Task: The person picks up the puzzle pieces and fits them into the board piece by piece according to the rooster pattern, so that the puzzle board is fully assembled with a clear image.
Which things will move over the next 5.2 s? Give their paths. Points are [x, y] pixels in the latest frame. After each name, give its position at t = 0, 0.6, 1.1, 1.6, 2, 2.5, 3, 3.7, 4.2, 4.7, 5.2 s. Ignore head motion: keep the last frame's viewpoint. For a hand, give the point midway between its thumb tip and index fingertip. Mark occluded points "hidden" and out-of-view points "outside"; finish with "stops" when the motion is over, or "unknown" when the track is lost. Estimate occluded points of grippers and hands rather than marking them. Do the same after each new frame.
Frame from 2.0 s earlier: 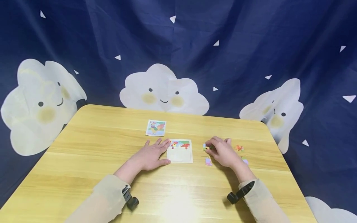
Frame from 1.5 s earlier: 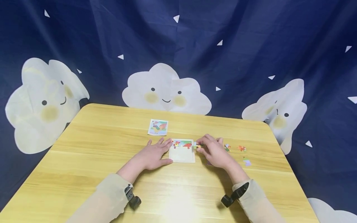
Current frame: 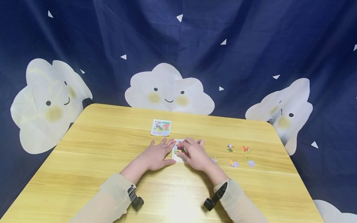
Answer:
right hand: [176, 152] [175, 151] [176, 151] [178, 151] [178, 151] [193, 149] [211, 146] [227, 148] [230, 148] stops

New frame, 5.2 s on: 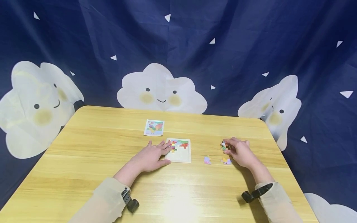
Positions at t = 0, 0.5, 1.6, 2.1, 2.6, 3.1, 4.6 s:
green rooster body puzzle piece: [224, 146] [222, 147] [198, 148] [188, 149] [180, 149] stops
right hand: [223, 146] [223, 147] [197, 148] [186, 147] [180, 148] [177, 148] [176, 151]

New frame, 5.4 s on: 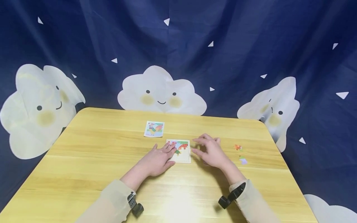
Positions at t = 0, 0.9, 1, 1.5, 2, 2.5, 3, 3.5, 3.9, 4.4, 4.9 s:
orange rooster tail puzzle piece: [238, 147] [238, 147] [238, 147] [238, 148] [237, 147] [237, 147] [236, 148] [232, 147] [221, 147] [208, 147] [197, 147]
right hand: [191, 146] [225, 147] [228, 148] [236, 149] [237, 148] [237, 149] [236, 149] [232, 149] [221, 148] [207, 149] [196, 149]

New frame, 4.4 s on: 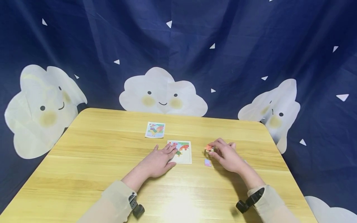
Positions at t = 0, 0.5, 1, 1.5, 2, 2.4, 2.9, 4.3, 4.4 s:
orange rooster tail puzzle piece: [209, 148] [198, 148] [190, 149] [184, 150] stops
right hand: [208, 150] [197, 150] [189, 151] [183, 151] stops

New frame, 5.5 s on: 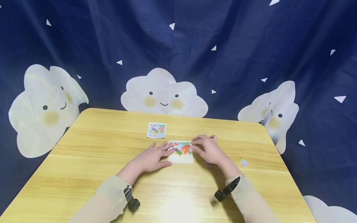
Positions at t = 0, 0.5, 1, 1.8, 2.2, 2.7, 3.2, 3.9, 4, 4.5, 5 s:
pink-purple corner puzzle piece: [208, 164] [208, 164] [208, 161] [206, 162] [191, 157] [180, 156] [176, 156] stops
right hand: [190, 147] [204, 158] [207, 162] [204, 162] [190, 157] [179, 156] [174, 157] stops

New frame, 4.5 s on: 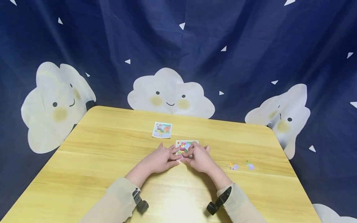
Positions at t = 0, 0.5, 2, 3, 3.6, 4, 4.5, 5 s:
yellow and lavender puzzle piece: [234, 167] [234, 167] hidden [233, 165] [232, 165] [231, 166] [217, 159] [196, 157]
right hand: [180, 159] [180, 159] [206, 153] [230, 166] [231, 168] [229, 167] [214, 161] [193, 159]

